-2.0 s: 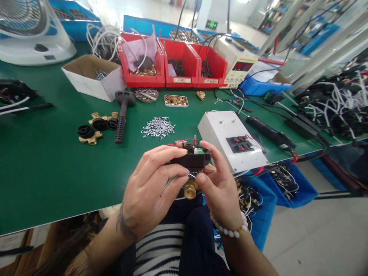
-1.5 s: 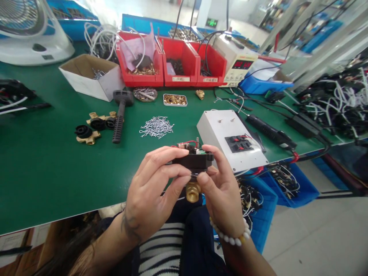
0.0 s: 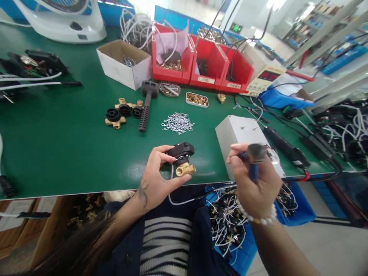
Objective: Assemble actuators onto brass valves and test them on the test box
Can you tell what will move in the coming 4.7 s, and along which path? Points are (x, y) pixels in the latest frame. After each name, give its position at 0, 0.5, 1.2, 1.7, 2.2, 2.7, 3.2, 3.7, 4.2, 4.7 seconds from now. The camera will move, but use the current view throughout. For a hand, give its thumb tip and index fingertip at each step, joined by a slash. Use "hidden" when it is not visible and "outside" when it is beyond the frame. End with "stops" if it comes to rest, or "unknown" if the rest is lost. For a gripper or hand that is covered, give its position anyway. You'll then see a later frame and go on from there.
black actuator with brass valve: (183, 156) (183, 157) (182, 157) (199, 158) (205, 153) (207, 163) (203, 159) (202, 165) (205, 167) (205, 163)
blue-handled cutting pliers: (254, 159) (201, 162) (206, 160) (211, 162) (219, 165) stops
left hand: (188, 175)/(173, 162) (188, 175)/(173, 162) (186, 174)/(172, 162) (203, 184)/(196, 155) (207, 136)/(203, 141) (204, 145)/(206, 150) (202, 143)/(202, 147) (202, 147)/(199, 150) (222, 175)/(199, 148) (197, 144)/(204, 152)
right hand: (226, 162)/(222, 151) (211, 163)/(201, 158) (207, 161)/(201, 156) (205, 163)/(204, 136) (243, 122)/(244, 108) (235, 125)/(235, 122) (253, 130)/(253, 127) (251, 124)/(251, 123) (240, 121)/(242, 127) (244, 113)/(243, 127)

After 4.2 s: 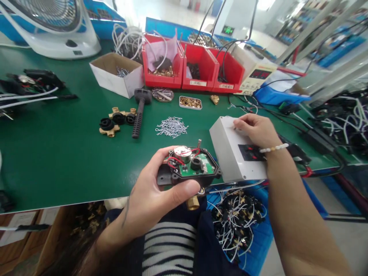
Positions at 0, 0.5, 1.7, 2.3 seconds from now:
left hand: (204, 177)/(186, 151) (177, 148)/(191, 155) (174, 147)/(190, 149) (172, 144)/(190, 147)
right hand: (231, 121)/(234, 127) (233, 113)/(235, 127) stops

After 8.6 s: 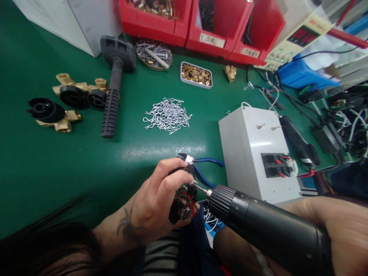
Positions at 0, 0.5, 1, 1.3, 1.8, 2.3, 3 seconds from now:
black actuator with brass valve: (183, 199) (181, 199) (176, 196) (176, 197) (177, 199) (181, 203) (182, 204)
left hand: (189, 198)/(195, 177) (193, 201)/(193, 178) (191, 202)/(187, 176) (189, 200)/(186, 178) (190, 201)/(185, 178) (193, 206)/(186, 188) (193, 207)/(187, 191)

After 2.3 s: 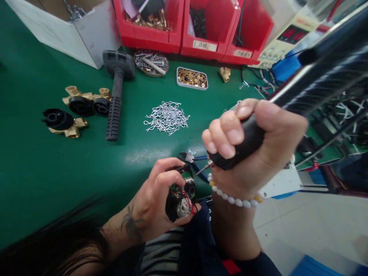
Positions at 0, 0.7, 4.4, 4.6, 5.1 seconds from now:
black electric screwdriver: (287, 103) (247, 87) hidden hidden hidden
left hand: (194, 201)/(186, 183) (194, 202)/(187, 186) (193, 198)/(191, 176) stops
right hand: (283, 69)/(257, 125) (208, 100)/(219, 132) unknown

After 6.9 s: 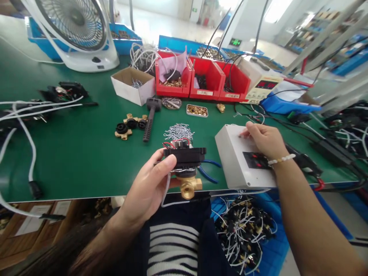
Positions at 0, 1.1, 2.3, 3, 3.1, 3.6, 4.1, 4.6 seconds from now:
black actuator with brass valve: (186, 162) (192, 171) (188, 165) (181, 160) (183, 161) (162, 165) (162, 173) (160, 176)
left hand: (175, 152)/(183, 150) (197, 185)/(183, 151) (180, 153)/(188, 151) (167, 150)/(187, 153) (168, 151)/(187, 153) (173, 158)/(184, 161) (168, 160)/(188, 166) (161, 165)/(188, 169)
right hand: (244, 122)/(241, 137) (235, 132)/(236, 133) (235, 133)/(235, 132) (235, 133)/(236, 133) (235, 133)/(236, 134) (235, 133)/(236, 133) (237, 131)/(237, 132) (237, 129)/(238, 132)

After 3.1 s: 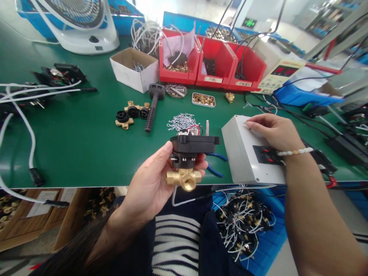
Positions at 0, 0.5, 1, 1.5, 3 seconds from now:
black actuator with brass valve: (189, 153) (166, 157) (165, 165) (164, 169) (189, 157)
left hand: (172, 141)/(194, 144) (178, 149)/(190, 153) (173, 151)/(196, 159) (165, 157)/(197, 162) (179, 141)/(199, 147)

